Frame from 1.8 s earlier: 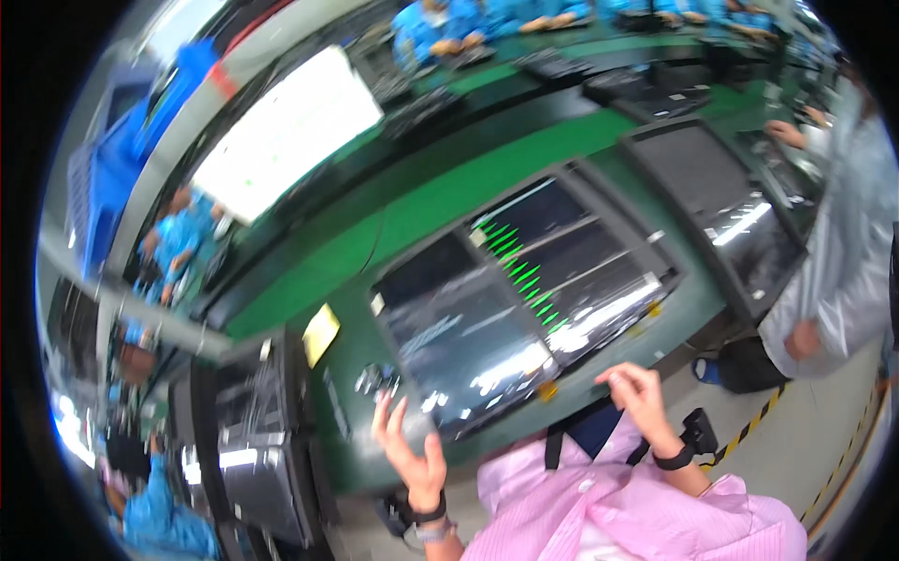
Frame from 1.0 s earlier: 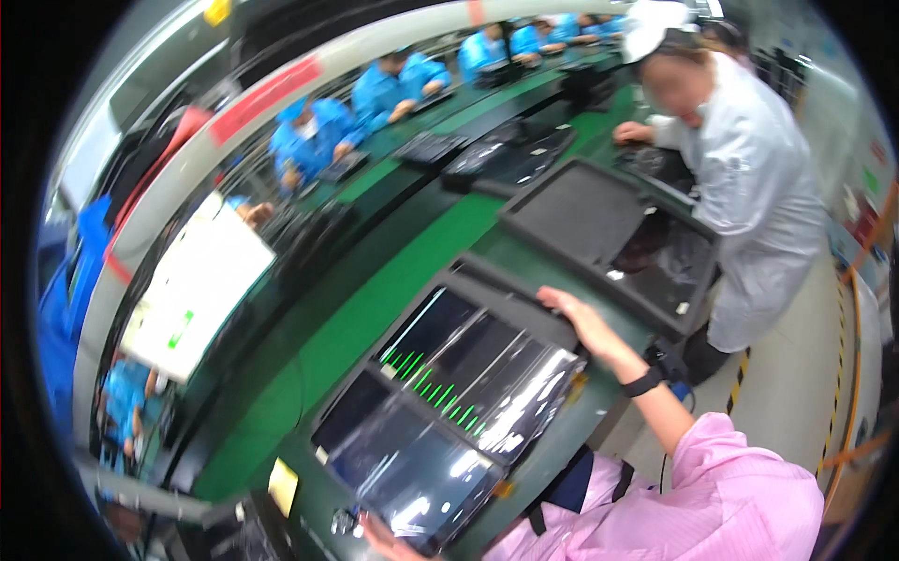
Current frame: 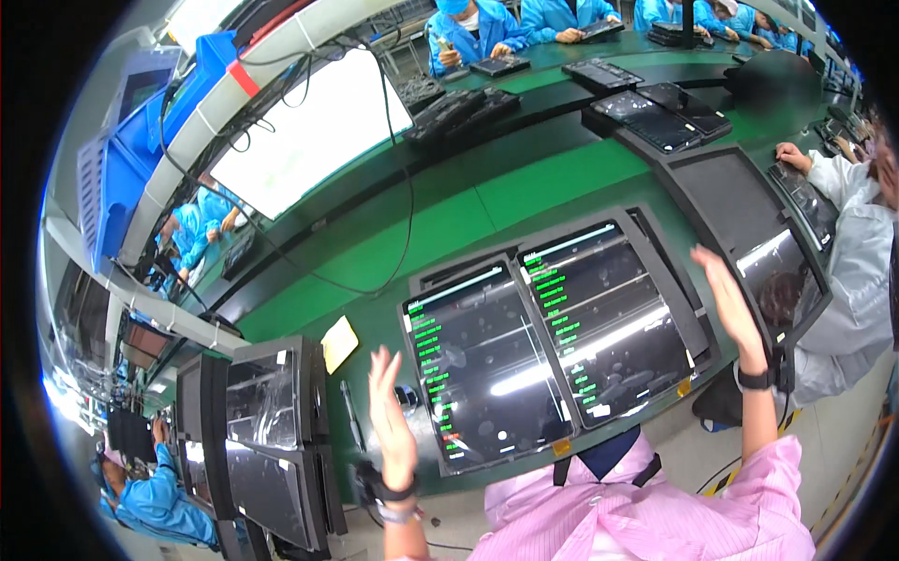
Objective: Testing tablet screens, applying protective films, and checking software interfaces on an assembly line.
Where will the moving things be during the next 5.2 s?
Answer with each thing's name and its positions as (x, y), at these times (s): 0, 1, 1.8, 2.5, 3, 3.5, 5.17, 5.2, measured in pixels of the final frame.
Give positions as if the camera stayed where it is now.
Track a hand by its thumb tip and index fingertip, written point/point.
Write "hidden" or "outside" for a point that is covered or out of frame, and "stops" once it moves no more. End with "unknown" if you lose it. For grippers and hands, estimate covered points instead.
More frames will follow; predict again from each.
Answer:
left hand: (394, 391)/(396, 355) (455, 349)/(465, 342) (534, 457)/(547, 430) (432, 393)/(436, 366) (429, 431)/(454, 410) (351, 189)/(374, 183) (470, 103)/(496, 119) (487, 96)/(512, 117)
right hand: (708, 266)/(692, 255) (590, 297)/(587, 291) (706, 361)/(687, 361) (673, 420)/(657, 412) (619, 441)/(611, 434) (695, 173)/(697, 177) (759, 114)/(728, 134) (777, 131)/(741, 146)

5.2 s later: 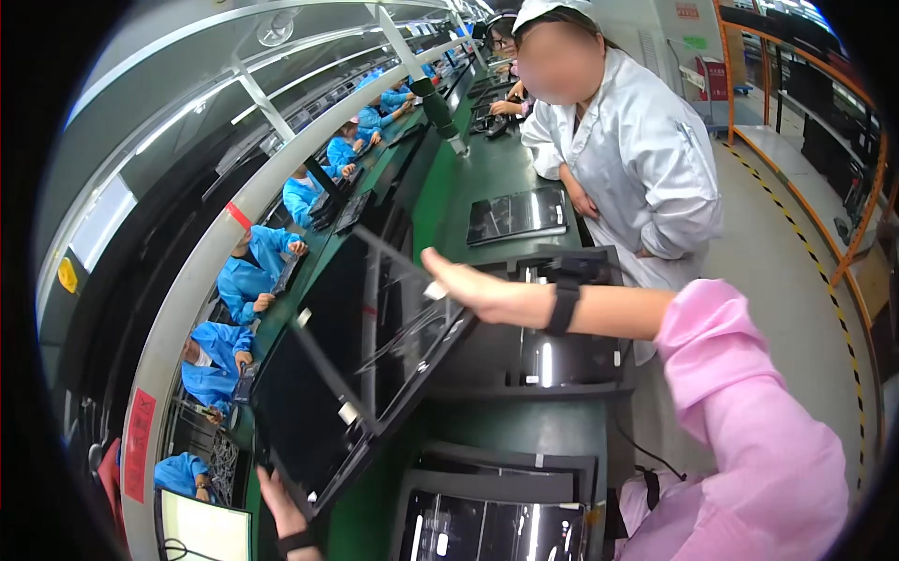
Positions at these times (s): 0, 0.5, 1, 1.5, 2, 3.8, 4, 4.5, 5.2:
black foam tray holding two tablets: (357, 369) (505, 349) stops
left hand: (258, 469)/(288, 460) (354, 395)/(387, 401) (268, 414)/(273, 401) outside outside outside outside outside outside
right hand: (423, 252)/(419, 296) (603, 314)/(598, 334) (694, 248)/(700, 218) (575, 253)/(570, 184) (669, 312)/(643, 267) (644, 429)/(580, 497) (632, 247)/(581, 134) (654, 233)/(644, 234) (496, 291)/(401, 248)

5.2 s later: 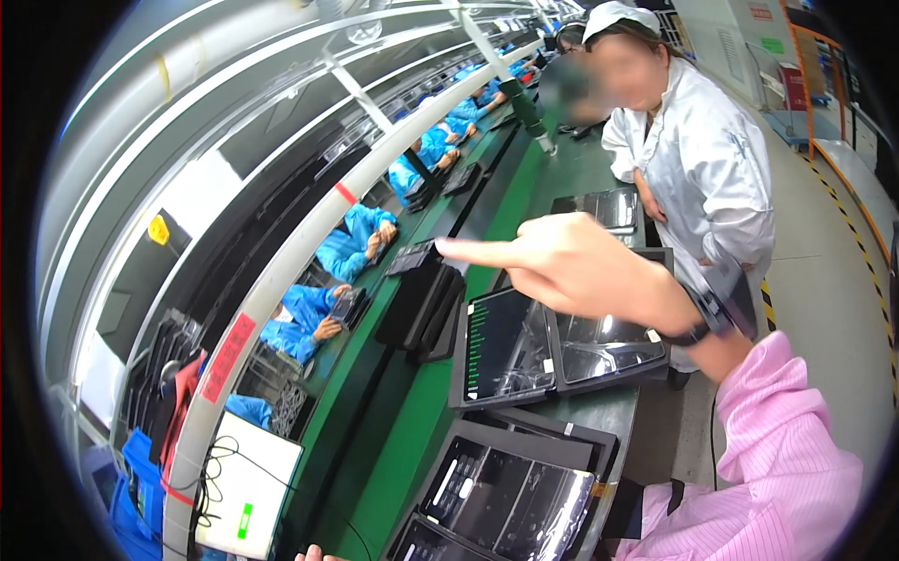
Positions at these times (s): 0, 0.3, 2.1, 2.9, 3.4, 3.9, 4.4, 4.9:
left hand: (334, 560)/(323, 553) outside outside outside outside outside outside outside
right hand: (529, 260)/(465, 224) (579, 181)/(538, 151) (561, 301)/(533, 288) (730, 320)/(713, 291) (652, 405)/(639, 404) (604, 490)/(589, 488) (533, 507)/(528, 506) (545, 469)/(525, 469)

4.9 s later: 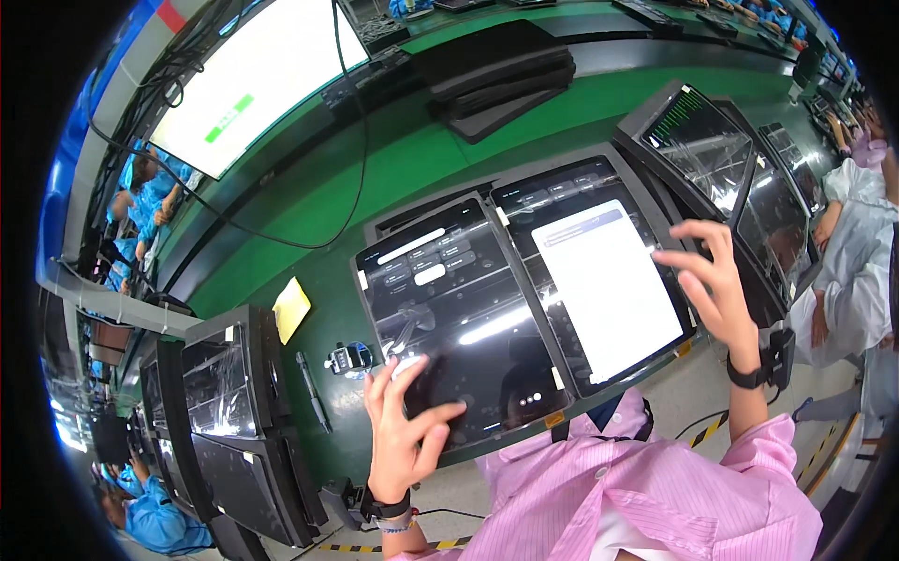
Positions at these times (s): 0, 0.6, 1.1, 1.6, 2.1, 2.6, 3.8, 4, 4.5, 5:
left hand: (445, 426)/(458, 406) (394, 435)/(393, 395) (378, 418)/(384, 390) (379, 401)/(381, 364) (387, 447)/(399, 412) (437, 453)/(423, 423) (506, 424)/(515, 400) (508, 424)/(521, 402) (510, 424)/(520, 400) (508, 429)/(509, 403)
right hand: (685, 279)/(668, 258) (662, 312)/(649, 305) (651, 301)/(633, 286) (650, 322)/(632, 310) (677, 345)/(659, 331) (599, 437)/(596, 423) (578, 401)/(581, 397) (595, 421)/(595, 412) (643, 500)/(648, 505) (650, 472)/(653, 476)

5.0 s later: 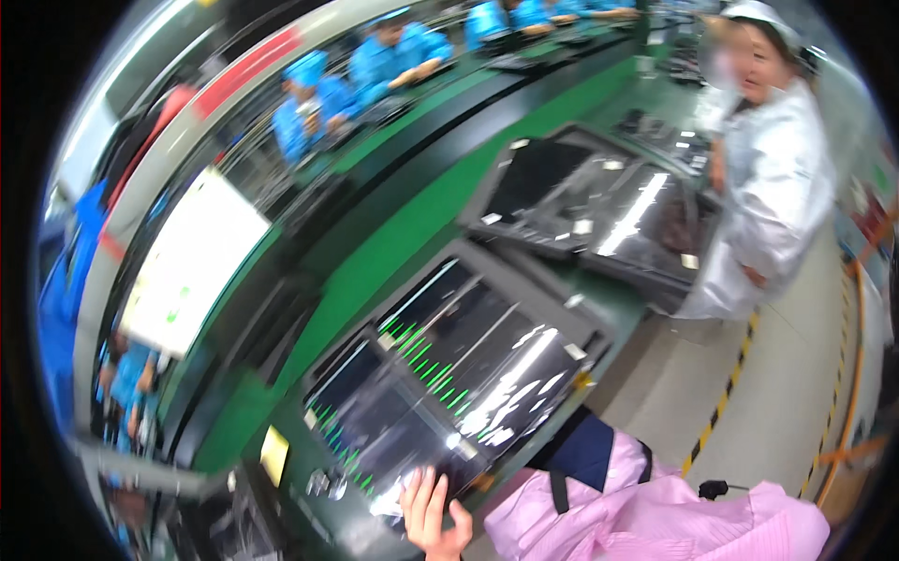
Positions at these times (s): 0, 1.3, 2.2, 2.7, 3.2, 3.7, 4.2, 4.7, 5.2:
left hand: (450, 498)/(440, 478) (299, 531)/(274, 535) (405, 519)/(392, 502) (430, 518)/(425, 504) (405, 519)/(391, 498) (402, 523)/(388, 503) (462, 501)/(457, 487) (470, 482)/(463, 474) (467, 482)/(460, 475)
right hand: (671, 476)/(678, 478) (663, 476)/(666, 480) (636, 430)/(634, 429) (524, 464)/(516, 451) (521, 449)/(516, 445) (506, 475)/(499, 468) (481, 482)/(471, 480) (472, 482)/(467, 480) (482, 473)/(472, 474)

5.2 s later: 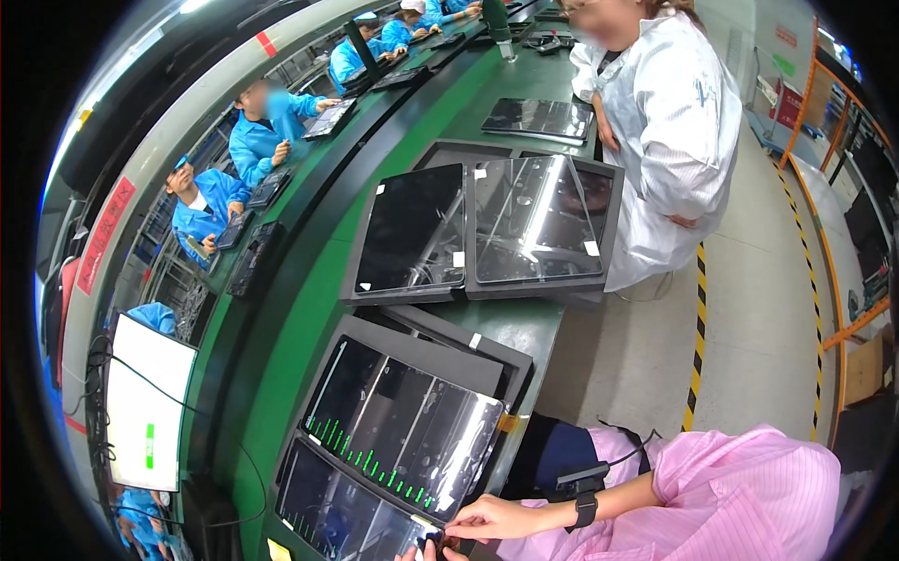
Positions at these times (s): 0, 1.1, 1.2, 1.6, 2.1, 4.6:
right hand: (452, 535)/(447, 535) (459, 525)/(455, 519) stops

